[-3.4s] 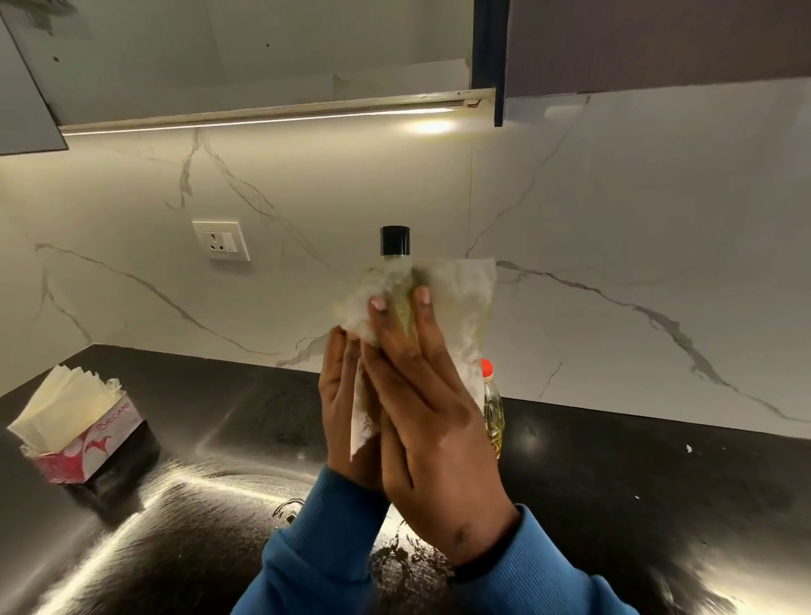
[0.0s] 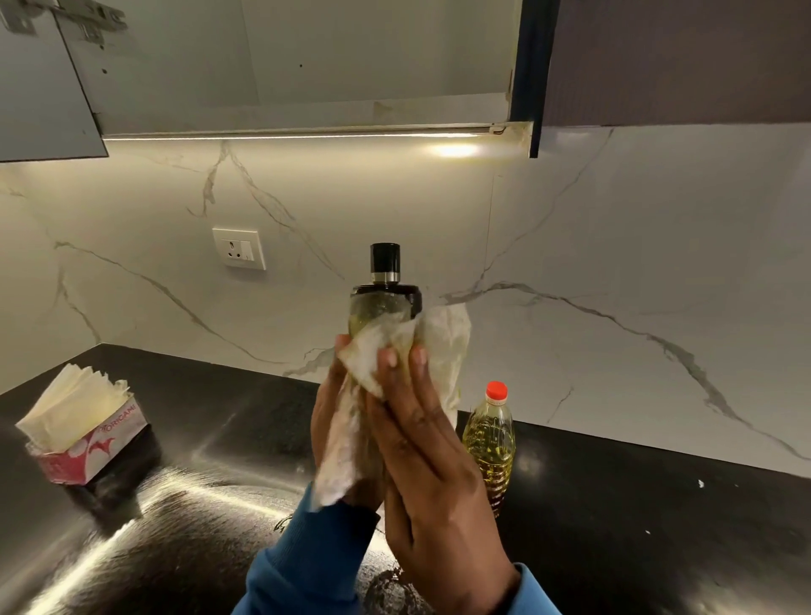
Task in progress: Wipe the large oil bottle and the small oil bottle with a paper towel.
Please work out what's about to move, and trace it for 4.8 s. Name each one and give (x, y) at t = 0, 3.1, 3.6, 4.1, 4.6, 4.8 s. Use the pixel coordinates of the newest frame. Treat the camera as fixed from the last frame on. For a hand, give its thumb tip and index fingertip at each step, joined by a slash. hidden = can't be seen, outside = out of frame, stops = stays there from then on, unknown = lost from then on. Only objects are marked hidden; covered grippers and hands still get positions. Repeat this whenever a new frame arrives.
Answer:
oil-stained paper towel: (399, 361) hidden (435, 349) (417, 372) (409, 368) (417, 382)

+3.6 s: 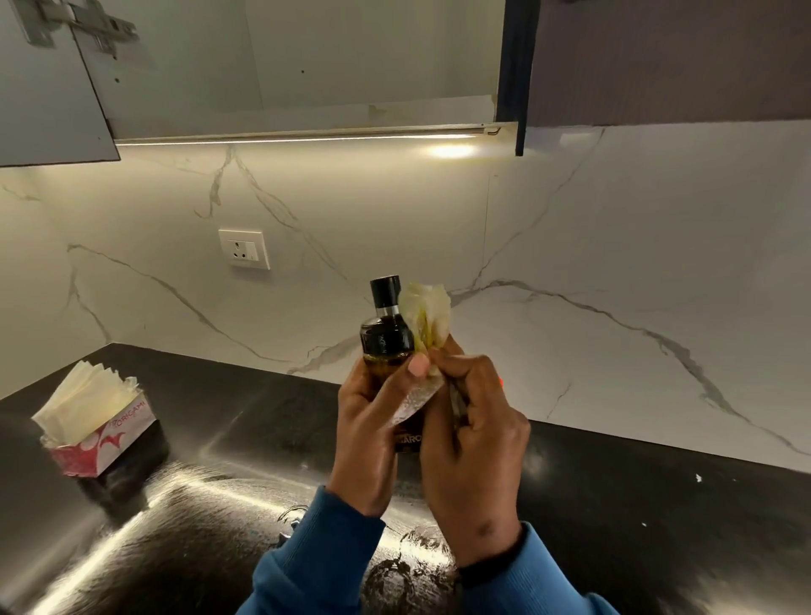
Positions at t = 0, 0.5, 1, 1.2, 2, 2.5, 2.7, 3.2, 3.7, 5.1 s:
small oil bottle with black cap: hidden (369, 351) (371, 353) (373, 357) (392, 345) (369, 336) (387, 345) (375, 334) (377, 347) (246, 343)
oil-stained paper towel: (424, 336) (408, 358) (400, 353) (408, 368) (433, 339) (392, 349) (423, 327) (410, 349) (410, 311) (272, 320)
right hand: (434, 371)/(429, 359) (421, 402)/(415, 389) (399, 407)/(389, 373) (422, 407)/(414, 378) (441, 357)/(438, 328) (414, 388)/(406, 359) (430, 358)/(428, 326) (422, 389)/(417, 355) (425, 365)/(424, 328) (291, 358)/(288, 297)

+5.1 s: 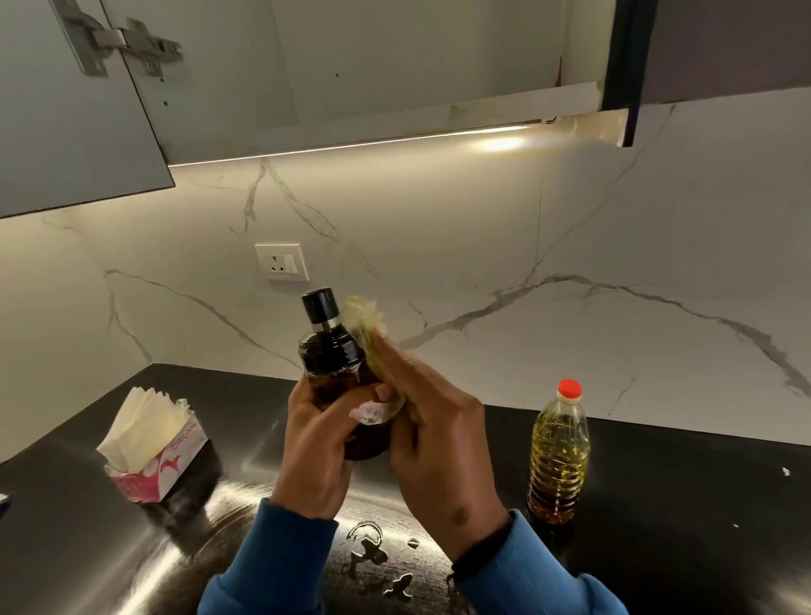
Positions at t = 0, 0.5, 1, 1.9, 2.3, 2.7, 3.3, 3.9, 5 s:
small oil bottle with black cap: (342, 375) (298, 374) (302, 391) (285, 408) (292, 412) (311, 415) stops
oil-stained paper towel: (369, 349) (364, 431) (349, 471) (333, 489) (328, 484) (361, 459) (353, 467) (356, 454) (359, 448)
left hand: (387, 400)/(380, 359) (345, 390)/(325, 358) (341, 400)/(327, 373) (323, 422)/(303, 389) (332, 426)/(313, 392) (345, 429)/(324, 396) stops
right hand: (392, 388)/(383, 323) (367, 414)/(357, 394) (353, 442)/(348, 430) (343, 467)/(328, 449) (320, 493)/(307, 460) (357, 468)/(345, 443) (349, 477)/(338, 449) (352, 470)/(339, 444) (359, 467)/(340, 439)

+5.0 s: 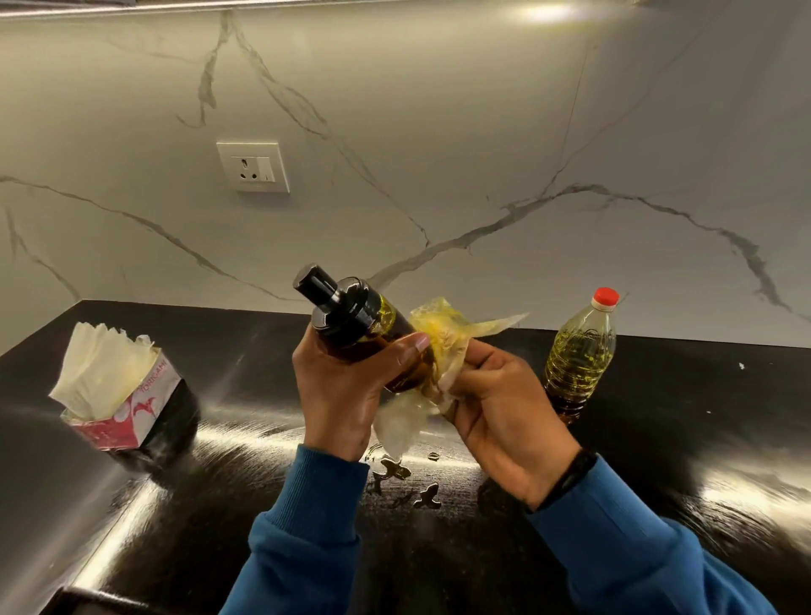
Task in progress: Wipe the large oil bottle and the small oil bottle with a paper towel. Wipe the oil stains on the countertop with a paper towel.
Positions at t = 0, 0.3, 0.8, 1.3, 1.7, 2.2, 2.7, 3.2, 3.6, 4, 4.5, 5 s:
small oil bottle with black cap: (366, 330) (363, 322) (376, 328) (384, 344) (433, 380) (457, 382) stops
oil-stained paper towel: (433, 361) (408, 398) (415, 395) (445, 411) (471, 417) (480, 406) (478, 399) (476, 406) (489, 434) (555, 465) (715, 525) (719, 487)
left hand: (422, 343)/(376, 305) (419, 334)/(374, 295) (430, 339)/(381, 299) (434, 360)/(388, 324) (466, 403)/(437, 370) (480, 399)/(457, 370) (482, 385)/(457, 359) (477, 400)/(434, 369) (486, 451)/(478, 422) (545, 459)/(549, 437) (697, 523)/(718, 505) (744, 549)/(694, 494)
right hand: (433, 382)/(411, 353) (405, 416)/(379, 381) (409, 403)/(388, 372) (445, 429)/(428, 396) (460, 426)/(450, 402) (477, 417)/(466, 393) (473, 403)/(464, 384) (475, 412)/(472, 396) (483, 459)/(473, 441) (562, 434)/(553, 448) (713, 524)/(702, 497) (729, 509)/(705, 480)

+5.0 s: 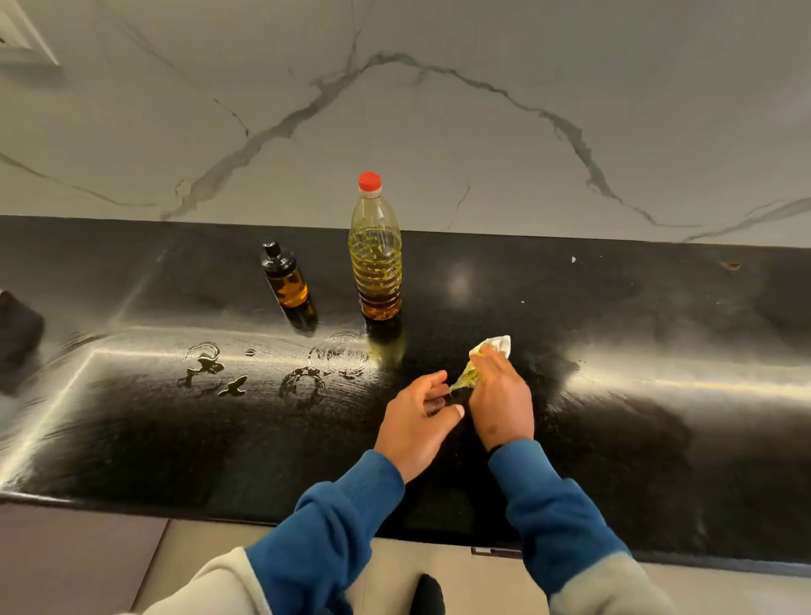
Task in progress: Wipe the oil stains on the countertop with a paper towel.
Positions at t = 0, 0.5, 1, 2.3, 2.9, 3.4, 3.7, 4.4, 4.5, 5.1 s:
oil-stained paper towel: (482, 363) (457, 352) (484, 354) (360, 353) (316, 346) (273, 361) (295, 337) (264, 359) (251, 358) (243, 359)
left hand: (460, 409)/(444, 368) (448, 399)/(445, 355) (430, 399)/(425, 353) (298, 394)/(295, 351) (227, 390)/(211, 348) (161, 415)/(151, 359) (158, 420)/(155, 359) (166, 426)/(160, 360) stops
right hand: (483, 380)/(473, 358) (429, 379)/(444, 343) (444, 384)/(469, 349) (325, 388)/(351, 350) (281, 380)/(310, 342) (236, 404)/(266, 357) (248, 372)/(290, 333) (219, 400)/(258, 355) (207, 396)/(242, 352) (205, 397)/(234, 352)

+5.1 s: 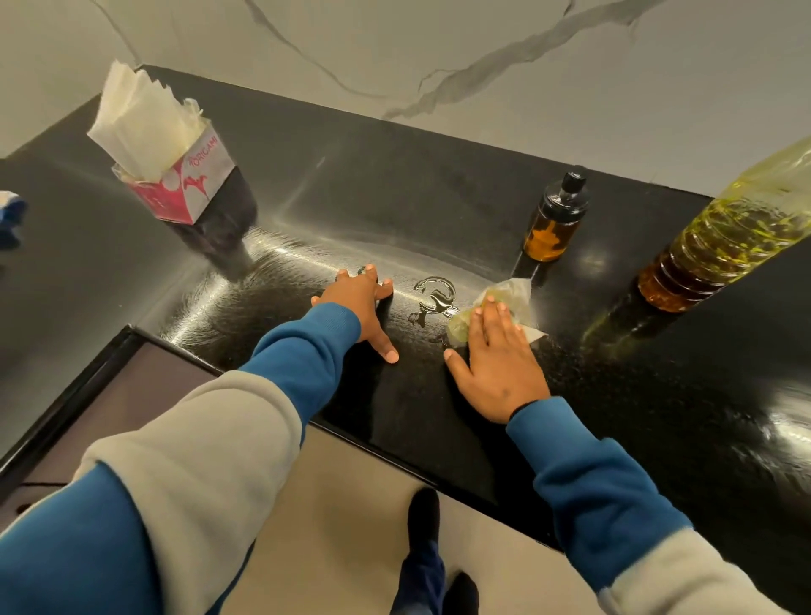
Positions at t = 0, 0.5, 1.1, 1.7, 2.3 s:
oil-stained paper towel: (497, 314) (431, 314) (449, 291) (472, 302) (476, 307)
right hand: (449, 347)/(480, 302) (409, 347)/(422, 301) (427, 324)/(433, 285) (445, 338)/(457, 294) (447, 349)/(458, 301)

